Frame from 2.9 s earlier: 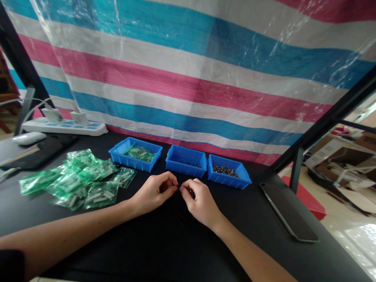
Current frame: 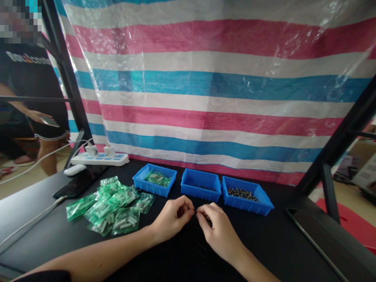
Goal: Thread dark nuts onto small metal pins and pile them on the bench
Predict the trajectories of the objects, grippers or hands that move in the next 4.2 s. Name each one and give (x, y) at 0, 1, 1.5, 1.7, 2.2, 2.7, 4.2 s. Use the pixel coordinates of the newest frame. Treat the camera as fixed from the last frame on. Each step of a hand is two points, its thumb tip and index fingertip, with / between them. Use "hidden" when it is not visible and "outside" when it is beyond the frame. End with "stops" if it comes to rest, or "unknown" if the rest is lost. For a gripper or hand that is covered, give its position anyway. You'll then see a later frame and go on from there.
small metal pin: (194, 211) (210, 202) (226, 189) (221, 194) (204, 205) (204, 199) (207, 206)
small dark nut: (196, 212) (212, 202) (228, 189) (223, 195) (207, 206) (206, 200) (208, 208)
left hand: (193, 210)/(192, 212) (207, 201)/(207, 203) (221, 189)/(224, 191) (218, 192)/(218, 193) (200, 204)/(200, 205) (202, 197)/(201, 199) (204, 206)/(205, 204)
right hand: (200, 212)/(196, 219) (218, 201)/(213, 210) (236, 189)/(230, 197) (224, 195)/(221, 204) (209, 203)/(207, 211) (209, 199)/(206, 205) (208, 208)/(209, 214)

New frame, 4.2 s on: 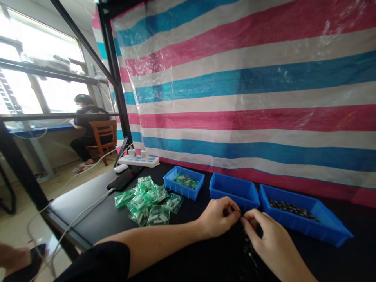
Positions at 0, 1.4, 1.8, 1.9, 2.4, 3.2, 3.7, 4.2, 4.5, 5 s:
small metal pin: (241, 215) (241, 237) (241, 233) (245, 226) (242, 223) (239, 219) stops
small dark nut: (243, 217) hidden (260, 228) (252, 221) (247, 221) (241, 221) stops
left hand: (238, 214)/(240, 213) (245, 249)/(249, 242) (244, 238)/(246, 230) (242, 232)/(244, 224) (233, 212)/(233, 217) (238, 219)/(236, 221) (237, 221)/(235, 224) (236, 220)/(237, 220) (236, 219)/(235, 217) (236, 218)/(235, 217)

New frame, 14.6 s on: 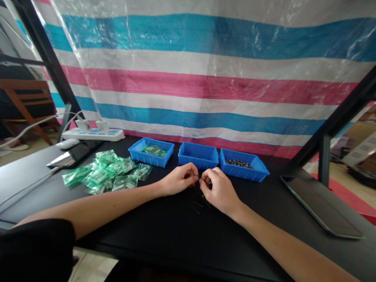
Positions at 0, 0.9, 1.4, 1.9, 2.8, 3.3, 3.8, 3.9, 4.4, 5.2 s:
small dark nut: (200, 179) (201, 178) (208, 189) (207, 184) hidden hidden hidden hidden hidden hidden
right hand: (203, 180)/(203, 183) (203, 177)/(205, 184) (211, 185)/(213, 192) (210, 186)/(208, 189) (212, 182)/(211, 186) (213, 181)/(214, 184) (212, 183)/(213, 185) (211, 182)/(212, 186) (212, 181)/(212, 186) (209, 184)/(212, 188)

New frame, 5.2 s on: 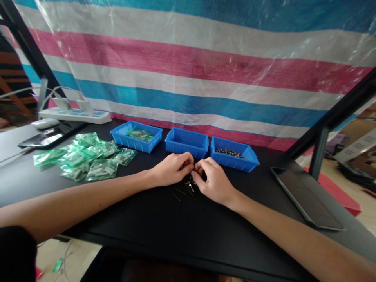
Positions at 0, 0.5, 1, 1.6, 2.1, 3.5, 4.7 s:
right hand: (194, 171)/(196, 175) (194, 173)/(194, 174) (194, 173)/(192, 171) (194, 171)/(195, 165) (194, 170)/(193, 171) (195, 167)/(192, 171) (194, 170)/(197, 176)

